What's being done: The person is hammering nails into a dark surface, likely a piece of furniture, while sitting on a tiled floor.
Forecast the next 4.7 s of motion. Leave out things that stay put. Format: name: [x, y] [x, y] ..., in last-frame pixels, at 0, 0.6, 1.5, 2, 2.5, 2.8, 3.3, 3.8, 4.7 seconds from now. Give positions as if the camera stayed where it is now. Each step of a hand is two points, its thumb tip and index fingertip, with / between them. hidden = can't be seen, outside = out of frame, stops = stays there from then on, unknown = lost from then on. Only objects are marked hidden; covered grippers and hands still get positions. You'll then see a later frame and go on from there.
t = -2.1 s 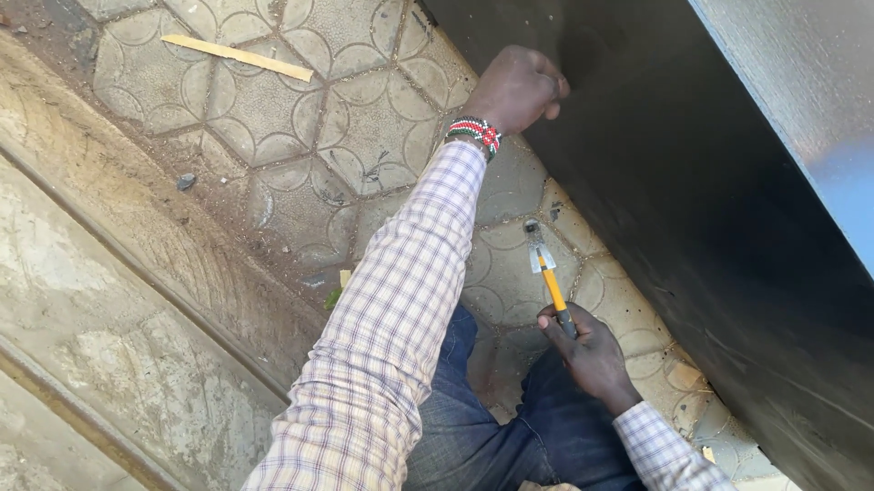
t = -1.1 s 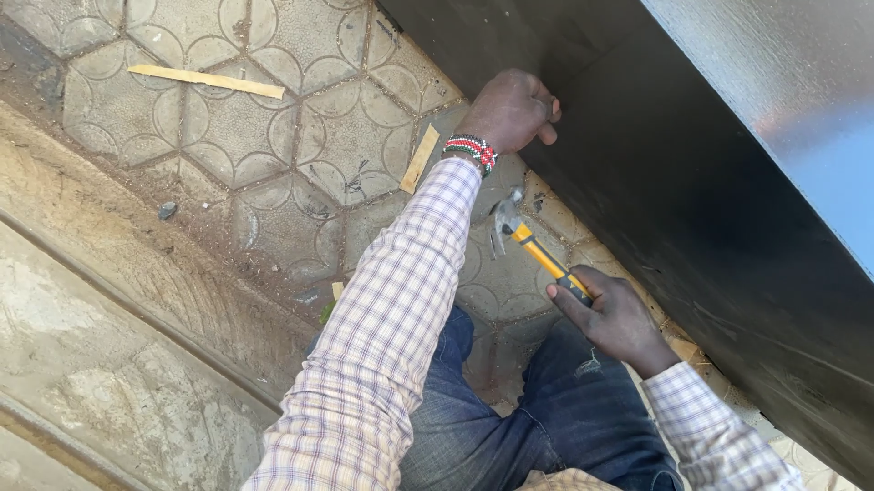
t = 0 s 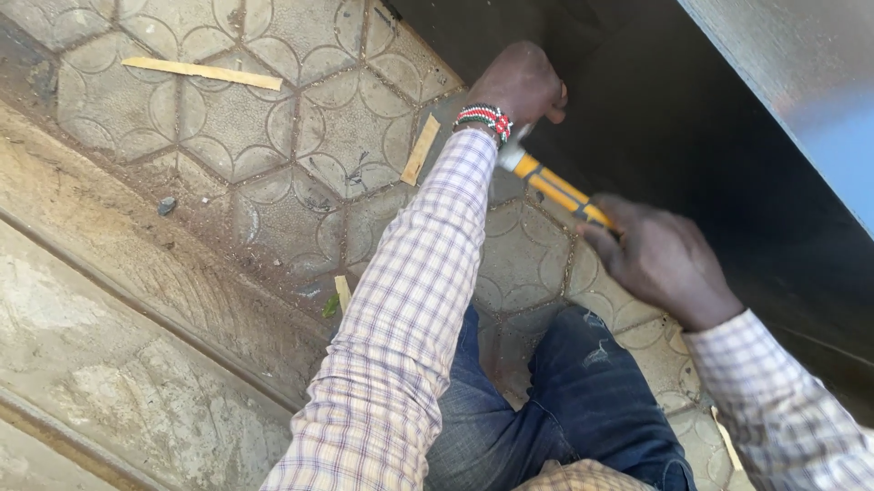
yellow-handled claw hammer: [553, 187] [561, 182] [566, 178] [547, 189] [540, 207] [528, 226] [543, 198] [571, 171] [581, 229]
left hand: [561, 95]/[562, 111] [557, 99]/[556, 114] [539, 85]/[528, 99] [553, 72]/[542, 80] [554, 73]/[517, 88] [555, 73]/[523, 88] [557, 72]/[521, 84] [554, 71]/[524, 86] [456, 88]/[463, 90]
right hand: [582, 231]/[590, 212] [588, 229]/[600, 204] [593, 226]/[603, 207] [581, 238]/[591, 208] [582, 247]/[589, 211] [566, 259]/[568, 224] [572, 245]/[573, 224] [583, 218]/[583, 213] [591, 272]/[593, 266]

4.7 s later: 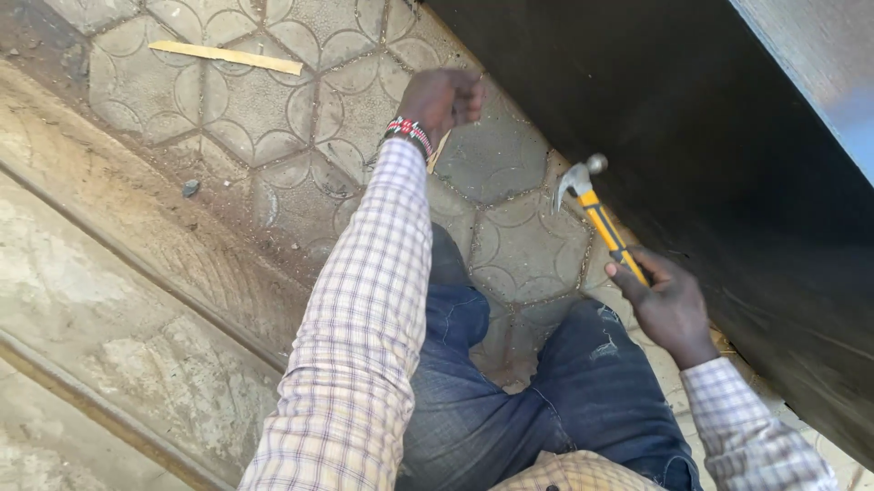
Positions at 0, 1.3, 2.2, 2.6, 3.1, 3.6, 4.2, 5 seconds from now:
yellow-handled claw hammer: [601, 222] [565, 222] [654, 283] [624, 284] [628, 289] [625, 287] [645, 258] [629, 273]
small metal nail: hidden [545, 278] [625, 128] [630, 141] [634, 153] [646, 158] hidden hidden
left hand: [476, 75]/[484, 78] [535, 277]/[539, 272] [620, 135]/[622, 137] [610, 148]/[606, 158] [608, 164]/[625, 162] [645, 166]/[639, 168] [637, 161]/[629, 163] [633, 158]/[617, 157]
right hand: [609, 266]/[612, 261] [553, 278]/[553, 284] [657, 325]/[653, 336] [633, 325]/[630, 332] [637, 329]/[630, 332] [635, 329]/[630, 328] [671, 306]/[675, 285] [667, 323]/[671, 285]

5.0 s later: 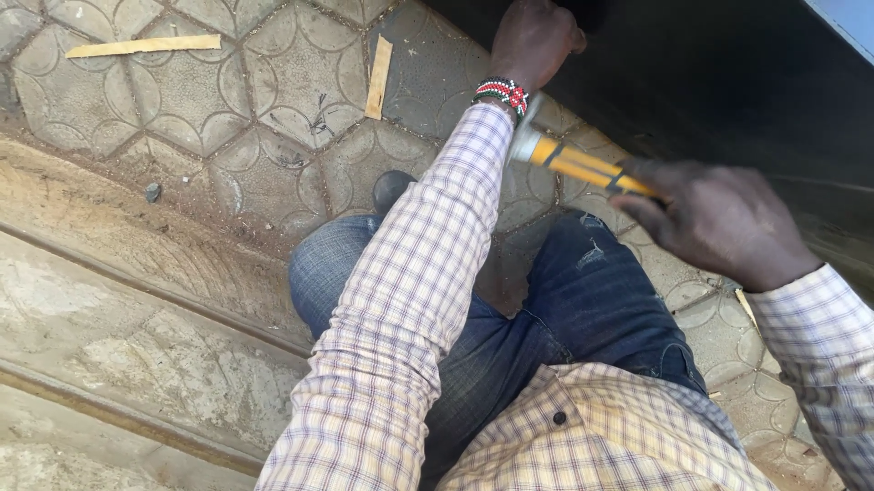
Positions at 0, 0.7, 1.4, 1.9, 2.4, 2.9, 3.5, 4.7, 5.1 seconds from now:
yellow-handled claw hammer: [574, 164] [583, 175] [563, 180] [614, 121] [578, 181] [629, 116] [625, 103] [597, 191] [587, 206]
left hand: [576, 44]/[560, 48] [576, 56]/[573, 58] [562, 52]/[558, 53] [559, 40]/[557, 39] [577, 48]/[565, 45] [562, 36]/[559, 37] [560, 28]/[553, 26] [428, 105]/[428, 108] [455, 106]/[451, 101]
right hand: [616, 205]/[621, 167] [627, 212]/[626, 166] [604, 219]/[598, 177] [649, 164]/[658, 124] [634, 224]/[631, 181] [664, 165]/[675, 125] [659, 157]/[675, 119] [624, 217]/[638, 229] [605, 228]/[614, 229]

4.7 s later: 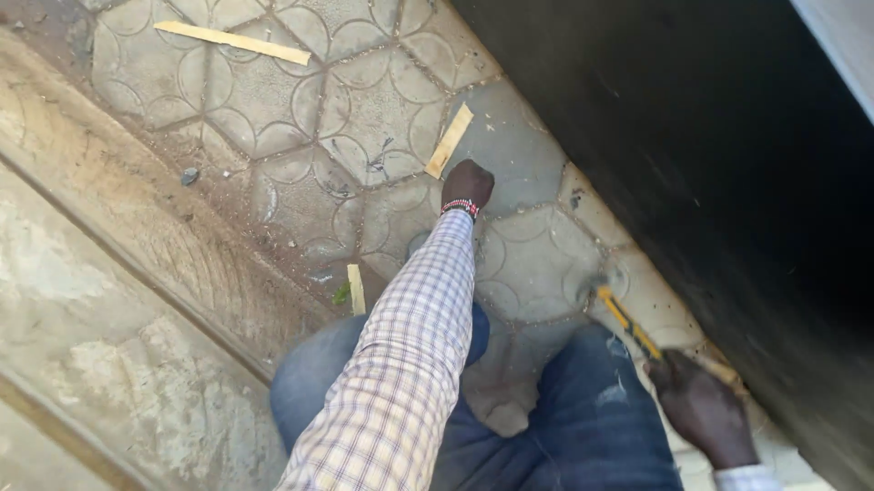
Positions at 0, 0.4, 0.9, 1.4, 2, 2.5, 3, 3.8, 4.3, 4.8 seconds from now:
yellow-handled claw hammer: [625, 322] [609, 327] [604, 322] [598, 312] [606, 321] [573, 286] [548, 183] [574, 183] stops
small metal nail: hidden hidden hidden [595, 247] [563, 197] [536, 154] hidden hidden hidden hidden
left hand: [481, 177]/[479, 179] [504, 182]/[501, 176] [534, 192]/[526, 176] [591, 245]/[600, 235] [569, 228]/[574, 247] [532, 164]/[541, 158] [660, 181]/[651, 198] [673, 190]/[638, 168] stops
right hand: [648, 361]/[657, 374] [623, 360]/[630, 360] [613, 354]/[619, 356] [606, 338]/[616, 331] [629, 344]/[628, 337] [582, 309]/[594, 301] [570, 234]/[588, 247] [586, 237]/[594, 243] [602, 242]/[605, 245] [603, 249]/[602, 246]

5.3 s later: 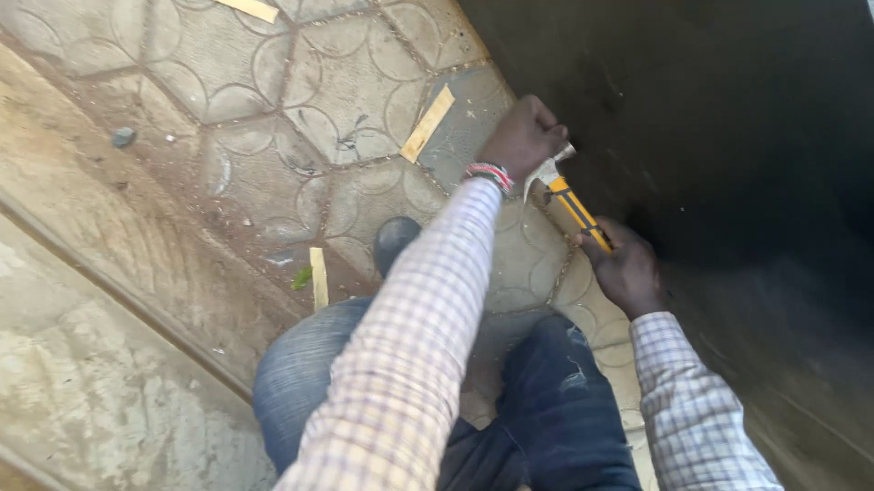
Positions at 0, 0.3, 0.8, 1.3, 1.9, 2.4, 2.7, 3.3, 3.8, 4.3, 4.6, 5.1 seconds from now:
yellow-handled claw hammer: [572, 207] [576, 211] [555, 209] [566, 200] [568, 205] [569, 222] [566, 225] [554, 221] [552, 216] [556, 215] [561, 207] [543, 219]
small metal nail: hidden hidden hidden hidden [531, 142] [555, 152] hidden hidden hidden hidden hidden hidden
left hand: [563, 130]/[552, 123] [568, 128]/[541, 122] [570, 128]/[542, 121] [527, 120]/[545, 124] [525, 135]/[534, 147] [548, 143]/[554, 150] [553, 149]/[557, 153] [555, 139]/[550, 138] stops
right hand: [579, 238]/[581, 226] [579, 239]/[583, 231] [567, 238]/[571, 224] [571, 228]/[573, 222] [575, 233]/[578, 226] [581, 253]/[584, 240] [577, 260]/[578, 244] [569, 250]/[573, 246] [569, 246]/[574, 237] [570, 238]/[578, 225] [574, 235]/[582, 222] [559, 244]/[559, 232]

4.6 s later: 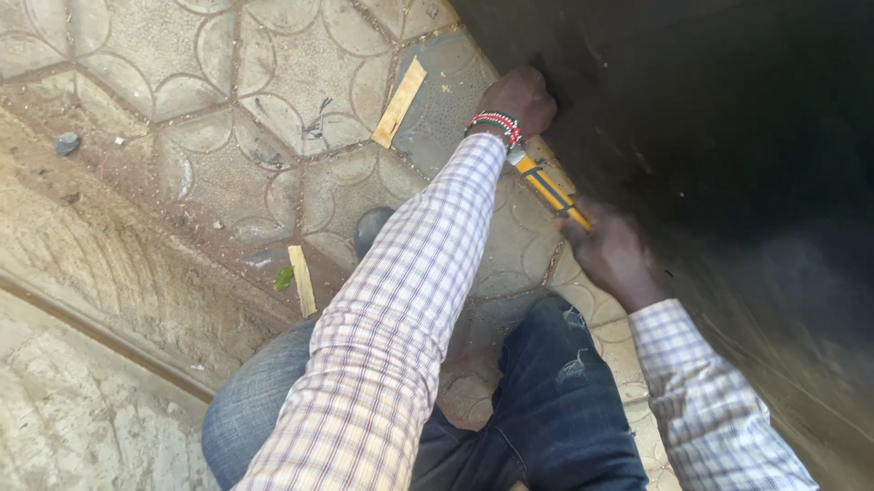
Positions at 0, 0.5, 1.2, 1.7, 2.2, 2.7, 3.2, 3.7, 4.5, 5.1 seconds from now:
yellow-handled claw hammer: [545, 187] [526, 202] [500, 228] [545, 182] [497, 248] [551, 183] [520, 208] [527, 255] [520, 262] [520, 262]
left hand: [539, 105]/[536, 107] [540, 105]/[535, 108] [528, 68]/[513, 66] [517, 65]/[514, 60] [520, 67]/[517, 65] [517, 66]/[515, 60] [518, 66]/[514, 66] [382, 102]/[381, 95] [317, 125]/[313, 125] [319, 123]/[310, 132]
right hand: [560, 218]/[569, 202] [543, 231]/[544, 215] [525, 252]/[524, 228] [557, 217]/[569, 198] [521, 269]/[516, 251] [558, 218]/[562, 207] [538, 233]/[544, 215] [545, 280]/[544, 272] [533, 296]/[535, 280] [531, 297]/[530, 283]

